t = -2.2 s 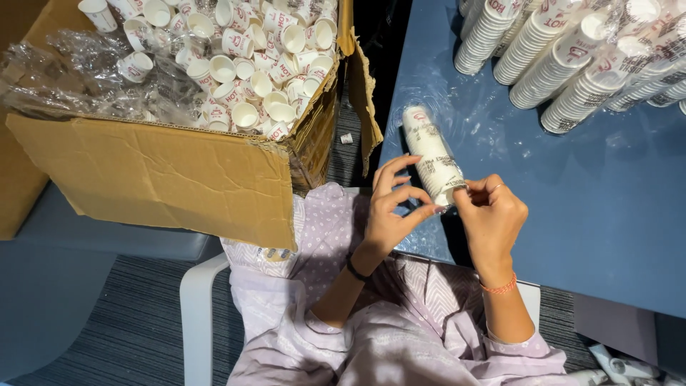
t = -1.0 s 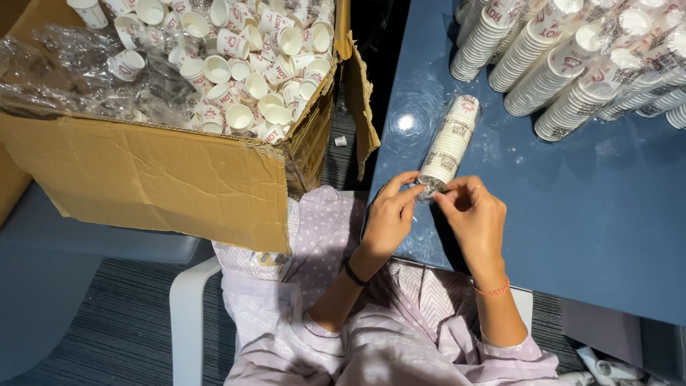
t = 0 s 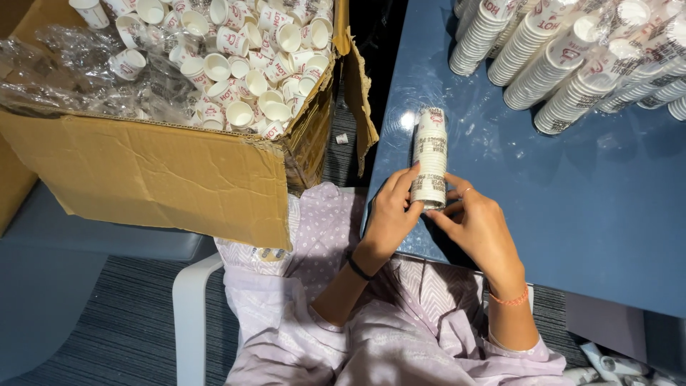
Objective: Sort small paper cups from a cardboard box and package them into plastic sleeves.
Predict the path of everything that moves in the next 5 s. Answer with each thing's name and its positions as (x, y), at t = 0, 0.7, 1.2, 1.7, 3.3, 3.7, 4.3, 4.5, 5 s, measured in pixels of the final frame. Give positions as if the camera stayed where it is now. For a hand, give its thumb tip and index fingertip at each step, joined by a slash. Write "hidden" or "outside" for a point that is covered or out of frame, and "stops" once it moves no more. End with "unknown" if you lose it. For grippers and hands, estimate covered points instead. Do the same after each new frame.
stack of paper cups in plastic sleeve: (431, 157) (415, 166) (493, 185) (635, 111) hidden hidden hidden hidden hidden
left hand: (419, 199)/(419, 164) (427, 203)/(393, 148) (442, 230)/(447, 172) (440, 228)/(449, 208) (233, 20)/(208, 6) (269, 7)/(255, 10) (276, 34)/(260, 38) (281, 46)/(265, 47) (262, 53)/(265, 65)
right hand: (435, 209)/(445, 174) (447, 218)/(455, 165) (468, 218)/(484, 183) (583, 141)/(631, 136) (435, 203)/(446, 175) (437, 200)/(448, 176) (438, 198)/(449, 174) (436, 199)/(448, 175) (436, 203)/(447, 174)

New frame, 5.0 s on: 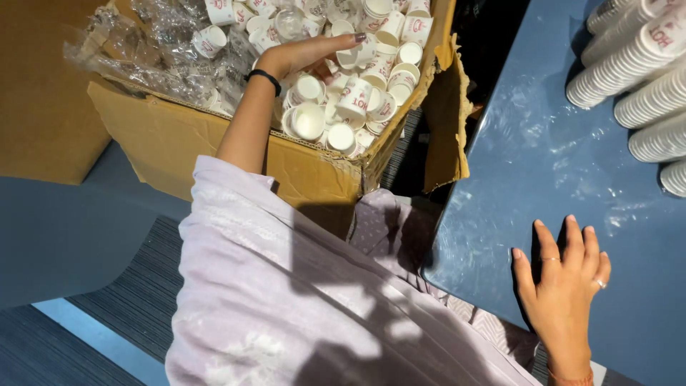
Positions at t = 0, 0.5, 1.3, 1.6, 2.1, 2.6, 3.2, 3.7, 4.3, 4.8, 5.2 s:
short stack of nested paper cups: hidden hidden (343, 115) (482, 209) (458, 194) (457, 192) (472, 218) (472, 212) (475, 218) (471, 216) (476, 222)
white paper cup with red print: hidden hidden hidden hidden (542, 222) (516, 225) hidden hidden hidden hidden hidden
white paper cup with red print: hidden hidden hidden hidden hidden (553, 215) (537, 217) hidden hidden hidden hidden
left hand: (353, 43)/(349, 53) (328, 83)/(311, 56) (311, 116)/(320, 95) (456, 206)/(466, 182) (455, 201)/(453, 186) (457, 202)/(454, 183) (467, 213)/(471, 198) (464, 208)/(466, 198) (466, 212)/(471, 200) (468, 215)/(472, 203) (469, 218)/(474, 207)
right hand: (515, 253)/(538, 224) (513, 256)/(538, 227) (514, 249)/(536, 226) (514, 247)/(536, 214) (542, 230)/(564, 208) (548, 226)/(566, 207) (512, 250)/(530, 232) (551, 230)/(558, 217) (509, 249)/(527, 234) (552, 237)/(563, 227) (498, 252)/(525, 227)

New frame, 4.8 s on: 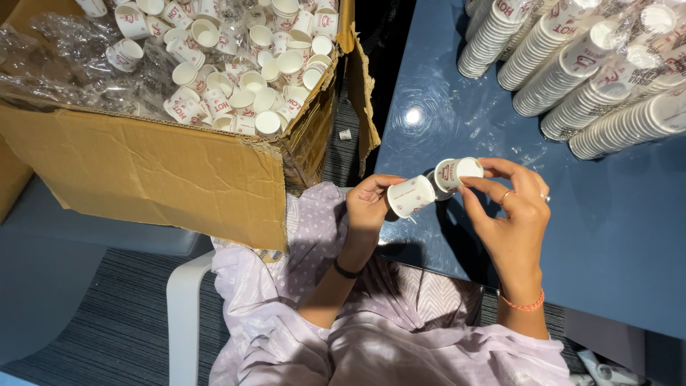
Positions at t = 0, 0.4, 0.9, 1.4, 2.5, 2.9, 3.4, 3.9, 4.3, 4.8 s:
short stack of nested paper cups: (411, 196) (412, 199) (458, 177) (446, 182) (446, 182) (446, 182) (446, 182) (446, 182) hidden hidden
handful of paper cups: hidden hidden hidden hidden hidden hidden (273, 100) (373, 169) (394, 203) (389, 212)
white paper cup with red print: hidden hidden hidden hidden hidden hidden hidden (410, 162) (474, 186) (453, 177)
white paper cup with red print: hidden hidden hidden hidden hidden hidden hidden (384, 131) (418, 184) (411, 195)
left hand: (401, 192)/(401, 181) (402, 194)/(403, 184) (411, 196)/(400, 163) (400, 183)/(393, 159) (300, 77)/(258, 75) (312, 109)/(289, 97) (291, 76)/(269, 93) (342, 146)/(389, 130) (371, 169)/(418, 172) (358, 179)/(408, 185)
right hand: (462, 190)/(467, 180) (420, 213)/(434, 185) (458, 193)/(467, 183) (461, 188)/(467, 177) (465, 182)/(468, 170) (463, 184)/(467, 172) (464, 184)/(469, 171) (470, 205)/(501, 168) (467, 202)/(495, 191) (456, 188)/(470, 173)

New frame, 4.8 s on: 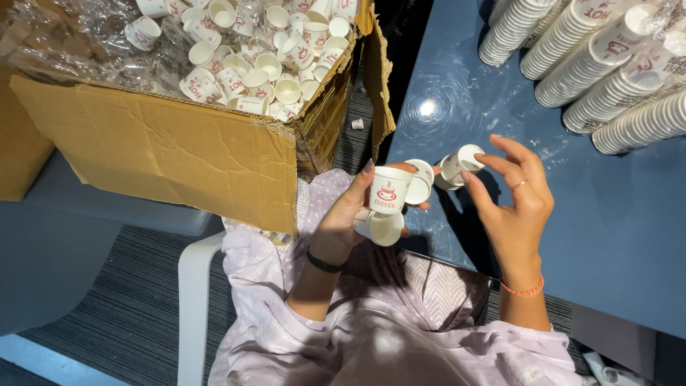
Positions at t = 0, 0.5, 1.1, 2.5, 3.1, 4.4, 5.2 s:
handful of paper cups: (394, 198) (391, 213) (399, 210) (456, 179) (467, 160) stops
white paper cup with red print: (418, 181) (440, 192) (456, 167) hidden hidden hidden hidden
left hand: (364, 163)/(415, 171) (369, 170)/(417, 182) (380, 169)/(423, 177) (393, 188)/(413, 188) (368, 181)/(385, 187) (287, 92)/(289, 41) (295, 83)/(306, 7)
right hand: (464, 176)/(479, 160) (445, 208)/(457, 183) (452, 199)/(458, 176) (450, 196)/(469, 164) (493, 156)/(500, 137) (498, 152)/(508, 131) (500, 152)/(509, 134)

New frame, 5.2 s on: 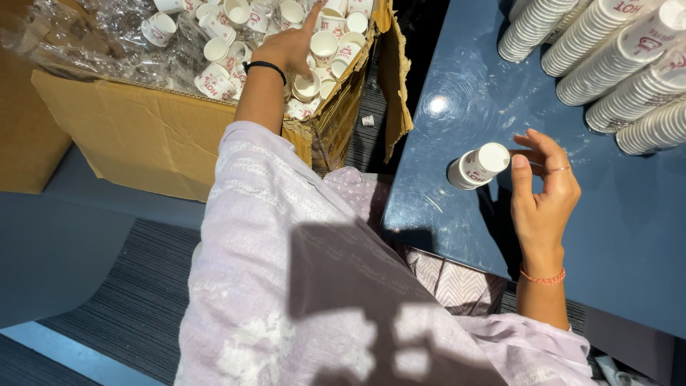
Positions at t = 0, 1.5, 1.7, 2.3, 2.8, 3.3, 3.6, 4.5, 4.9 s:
handful of paper cups: hidden (302, 33) (295, 26) (420, 137) (404, 165) (409, 175) stops
white paper cup with red print: hidden hidden hidden (427, 189) (491, 164) hidden hidden hidden hidden
white paper cup with red print: hidden hidden hidden (460, 121) (433, 151) (441, 165) (445, 165) (466, 173) (500, 154)
left hand: (305, 80)/(318, 1) (308, 47)/(301, 31) (296, 32)/(285, 23) (383, 134)/(400, 126) (386, 170)/(399, 157) (391, 180)/(406, 166) (392, 181)/(408, 162) (388, 185)/(407, 161) (386, 183)/(404, 161)
right hand: (518, 154)/(529, 136) (517, 154)/(539, 132) (530, 154)/(545, 138) (416, 208)/(447, 168) (476, 172)/(503, 167) (453, 192)/(465, 160) (451, 187)/(462, 171) (474, 193)/(484, 174) (506, 172)/(514, 153)

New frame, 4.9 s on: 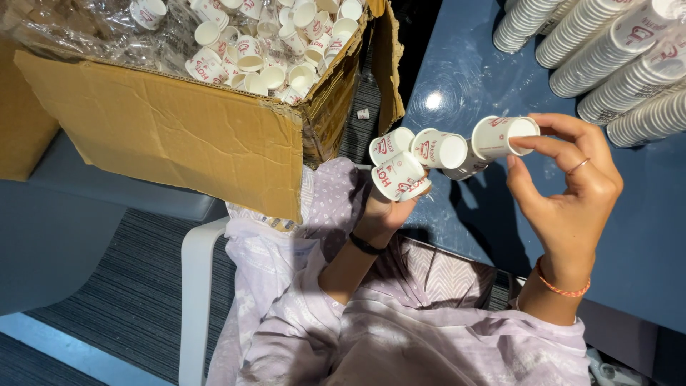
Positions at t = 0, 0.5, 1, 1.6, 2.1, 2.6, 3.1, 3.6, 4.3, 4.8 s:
handful of paper cups: (409, 163) (412, 166) (404, 167) (420, 174) (420, 171) (426, 204) (426, 171) (429, 200) (502, 146) (494, 147)
white paper cup with red print: (441, 149) (447, 156) (502, 142) (491, 146) hidden hidden hidden hidden hidden hidden
white paper cup with red print: hidden hidden (402, 176) (424, 190) (517, 147) (502, 139) hidden hidden hidden hidden
white paper cup with red print: hidden hidden (401, 145) (419, 156) (420, 151) (440, 167) (514, 141) (494, 146) hidden hidden
left hand: (388, 172)/(406, 151) (397, 170)/(414, 153) (391, 168)/(415, 151) (409, 177)/(425, 158) (403, 158)/(424, 151) (410, 166)/(439, 169) (400, 165)/(419, 139) (407, 192)/(436, 167) (398, 158)/(410, 156) (399, 159)/(416, 157)
right hand: (510, 156)/(519, 136) (454, 185)/(468, 153) (502, 155)/(518, 140) (423, 212)/(425, 185) (497, 158)/(532, 134) (446, 193)/(457, 162) (514, 156)/(530, 144) (420, 224)/(423, 182) (495, 151)/(520, 136) (493, 151)/(498, 124)

